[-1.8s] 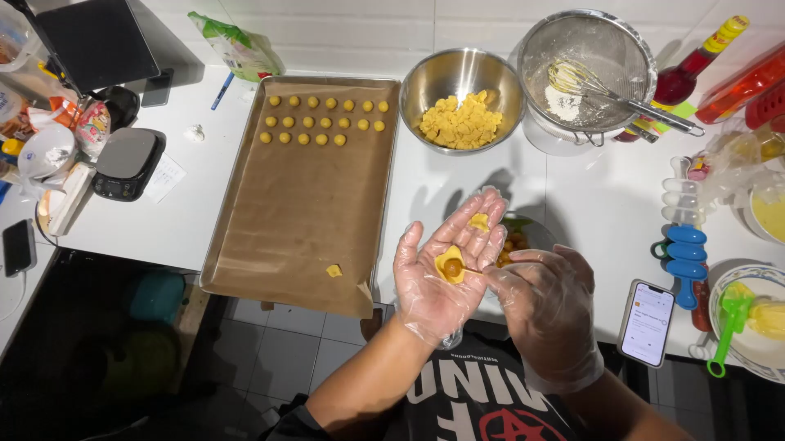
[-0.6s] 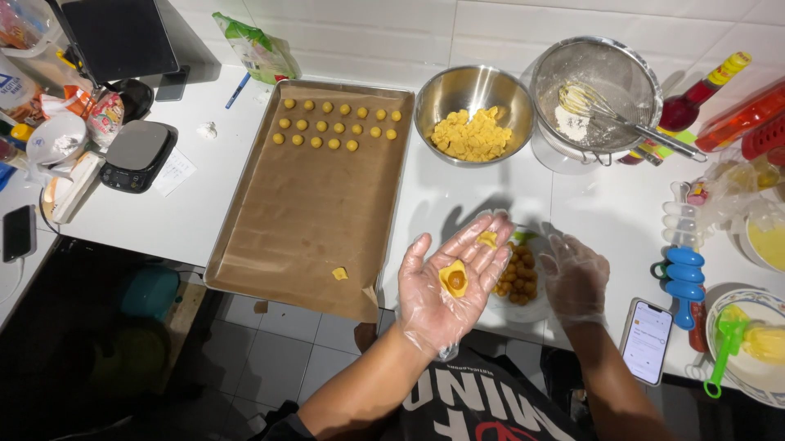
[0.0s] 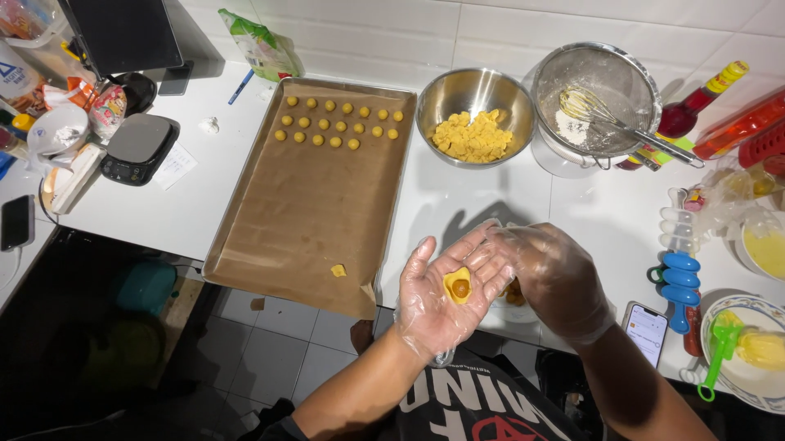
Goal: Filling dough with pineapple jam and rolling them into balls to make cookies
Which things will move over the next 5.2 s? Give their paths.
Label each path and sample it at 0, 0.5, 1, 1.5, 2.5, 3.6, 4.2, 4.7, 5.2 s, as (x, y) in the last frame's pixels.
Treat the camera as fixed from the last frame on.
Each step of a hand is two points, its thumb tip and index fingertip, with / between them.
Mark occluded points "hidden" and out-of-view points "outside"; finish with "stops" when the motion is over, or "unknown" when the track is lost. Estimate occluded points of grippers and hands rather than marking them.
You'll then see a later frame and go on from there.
yellow dough piece with pineapple jam filling: (457, 285) (451, 279) (450, 280) (454, 281) (458, 277) (467, 283) (485, 262) (478, 259) (479, 257)
small scrap of yellow dough: (481, 255) (473, 271) hidden hidden hidden hidden hidden hidden hidden
left hand: (433, 239)/(493, 225) (428, 237)/(481, 219) (430, 236)/(484, 216) (440, 236)/(500, 219) (433, 234)/(478, 203) (433, 252)/(433, 209) (483, 277)/(474, 257) (469, 268)/(463, 253) (478, 268)/(472, 250)
right hand: (520, 243)/(491, 233) (486, 269)/(474, 259) (471, 288)/(458, 275) (479, 272)/(461, 278) (467, 285)/(475, 263) (466, 300)/(466, 278) (485, 269)/(487, 258) (481, 279)/(496, 238) (477, 274)/(488, 254)

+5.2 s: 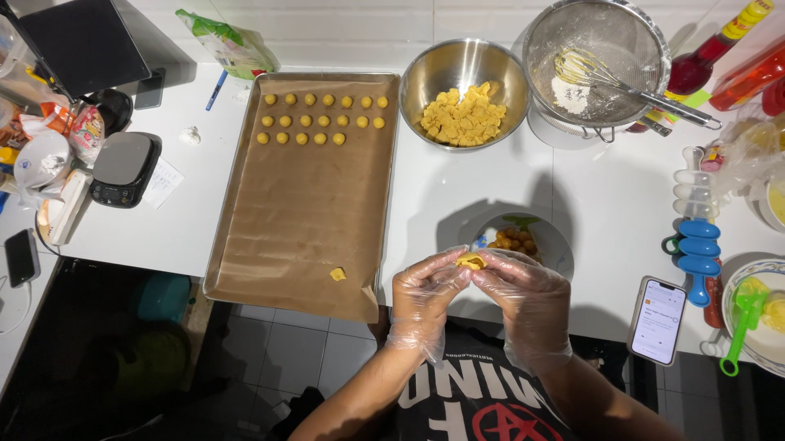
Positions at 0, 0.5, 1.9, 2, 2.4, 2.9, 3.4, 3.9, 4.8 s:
yellow dough piece with pineapple jam filling: (471, 261) (473, 258) (480, 265) (480, 265) (475, 266) (477, 283) (478, 282) (475, 278) (466, 269)
left hand: (471, 274)/(464, 252) (474, 272)/(468, 249) (480, 279)/(472, 260) (476, 278)/(473, 261) (474, 274)/(469, 258) (484, 283)/(481, 261) (485, 285)/(481, 260) (479, 278)/(477, 257) (466, 270)/(464, 247)
right hand: (470, 280)/(481, 259) (472, 278)/(484, 257) (501, 269)/(493, 258) (491, 275)/(491, 258) (490, 274)/(487, 256) (480, 292)/(475, 262) (483, 285)/(483, 251) (480, 271)/(472, 255) (491, 256)/(486, 252)

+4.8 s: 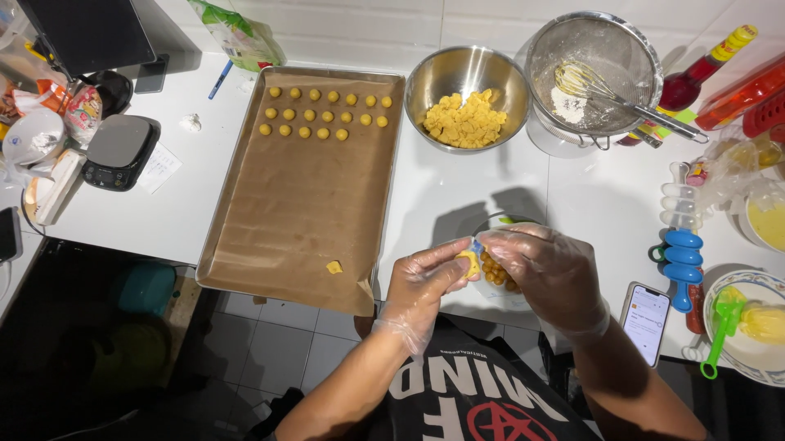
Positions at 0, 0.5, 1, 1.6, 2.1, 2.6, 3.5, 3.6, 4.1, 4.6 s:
yellow dough piece with pineapple jam filling: (469, 262) (467, 268) (466, 266) (479, 280) (446, 280) (398, 303) (249, 378) (251, 374) (264, 356) (256, 357)
left hand: (469, 263)/(467, 241) (464, 256)/(467, 253) (459, 255)/(462, 254) (477, 275)/(481, 263) (433, 283)/(444, 260) (319, 333)/(316, 301) (234, 377)/(223, 372) (231, 379)/(224, 369) (247, 354)/(262, 320) (263, 352)/(262, 328)
right hand: (496, 247)/(491, 243) (477, 271)/(473, 270) (483, 278)/(477, 272) (482, 293)/(486, 277) (442, 313)/(466, 268) (406, 306)/(410, 285) (256, 384)/(254, 357) (262, 383)/(263, 355) (263, 369)/(267, 347) (254, 361)/(246, 354)

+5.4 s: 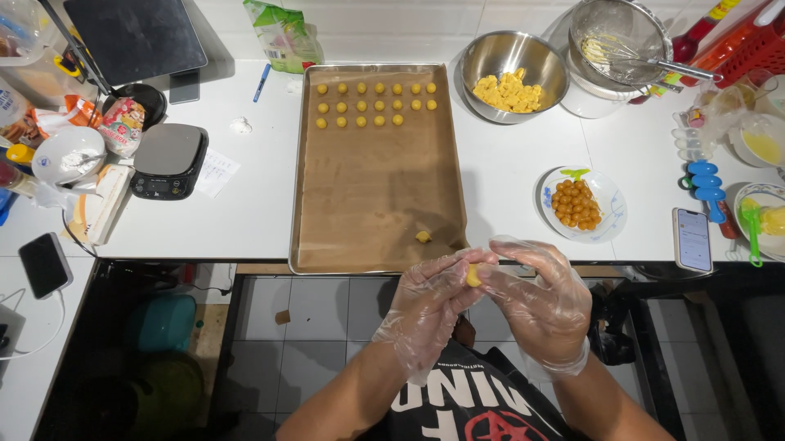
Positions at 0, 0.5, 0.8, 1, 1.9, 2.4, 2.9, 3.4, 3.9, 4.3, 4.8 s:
yellow dough piece with pineapple jam filling: (473, 274) (477, 272) (481, 266) (487, 263) (499, 268) (500, 282) (495, 277) (453, 274) (466, 284) (462, 297) (461, 286)
left hand: (466, 264)/(486, 251) (466, 266)/(484, 254) (467, 271)/(477, 244) (482, 278)/(485, 250) (506, 322)/(482, 245) (482, 341)/(485, 286) (487, 341)/(483, 281) (441, 230)/(469, 212) (438, 234)/(484, 202) (441, 228)/(489, 208) (433, 229)/(472, 203)
right hand: (478, 278)/(480, 269) (480, 284)/(492, 279) (475, 295)/(509, 270) (483, 279)/(506, 265) (497, 285)/(511, 256) (485, 299)/(506, 277) (486, 290)/(507, 273) (494, 292)/(501, 266) (463, 309)/(473, 259) (464, 306)/(458, 288) (467, 295)/(468, 267)

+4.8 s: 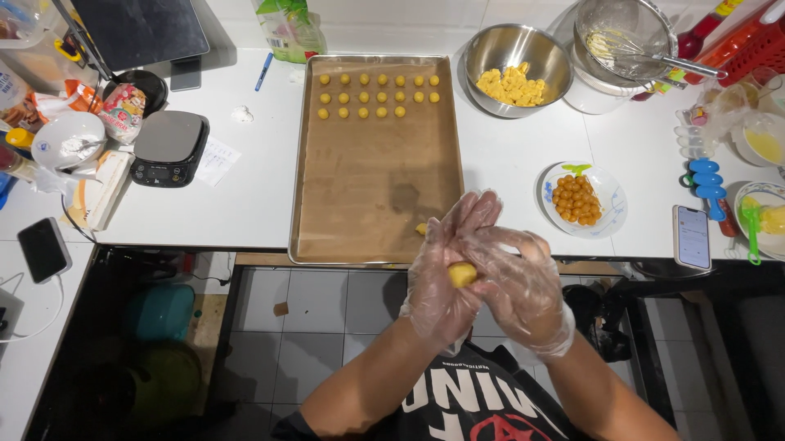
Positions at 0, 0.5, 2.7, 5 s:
left hand: (434, 218)/(473, 193) (432, 215)/(474, 193) (437, 216)/(522, 190) (273, 73)/(342, 67)
right hand: (467, 283)/(468, 256) (452, 294)/(441, 231) (458, 265)/(438, 194) (351, 180)/(338, 99)

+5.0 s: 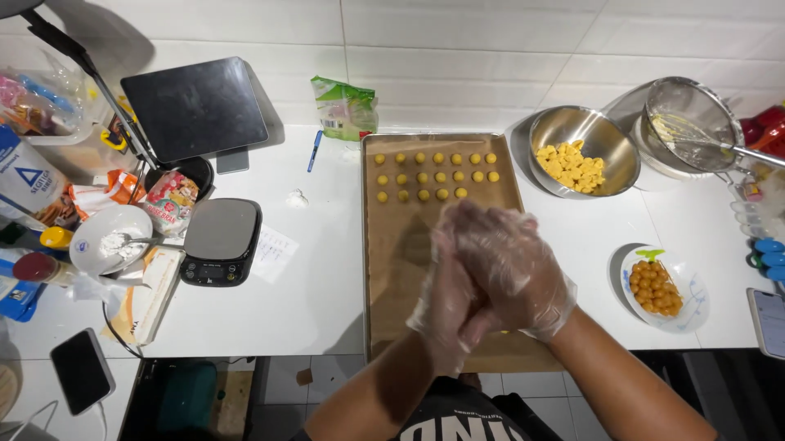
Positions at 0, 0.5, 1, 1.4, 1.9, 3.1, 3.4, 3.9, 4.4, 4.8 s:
yellow dough piece with pineapple jam filling: hidden hidden hidden hidden (459, 271) (442, 295) (447, 305) (443, 302) (439, 288) (436, 289)
left hand: (417, 222)/(497, 217) (464, 285)/(486, 238) (457, 206)/(502, 193) (454, 243)/(469, 191) (413, 222)/(463, 209) (407, 255)/(441, 212) (424, 254)/(455, 208) (429, 255)/(453, 209) (429, 242)/(450, 201) (409, 231)/(466, 201)
right hand: (480, 317)/(462, 228) (483, 374)/(444, 254) (462, 325)/(424, 264) (519, 349)/(529, 205) (516, 331)/(473, 234) (456, 333)/(480, 261) (436, 326)/(441, 273) (433, 325)/(434, 281) (445, 321)/(450, 257) (446, 317)/(450, 279)

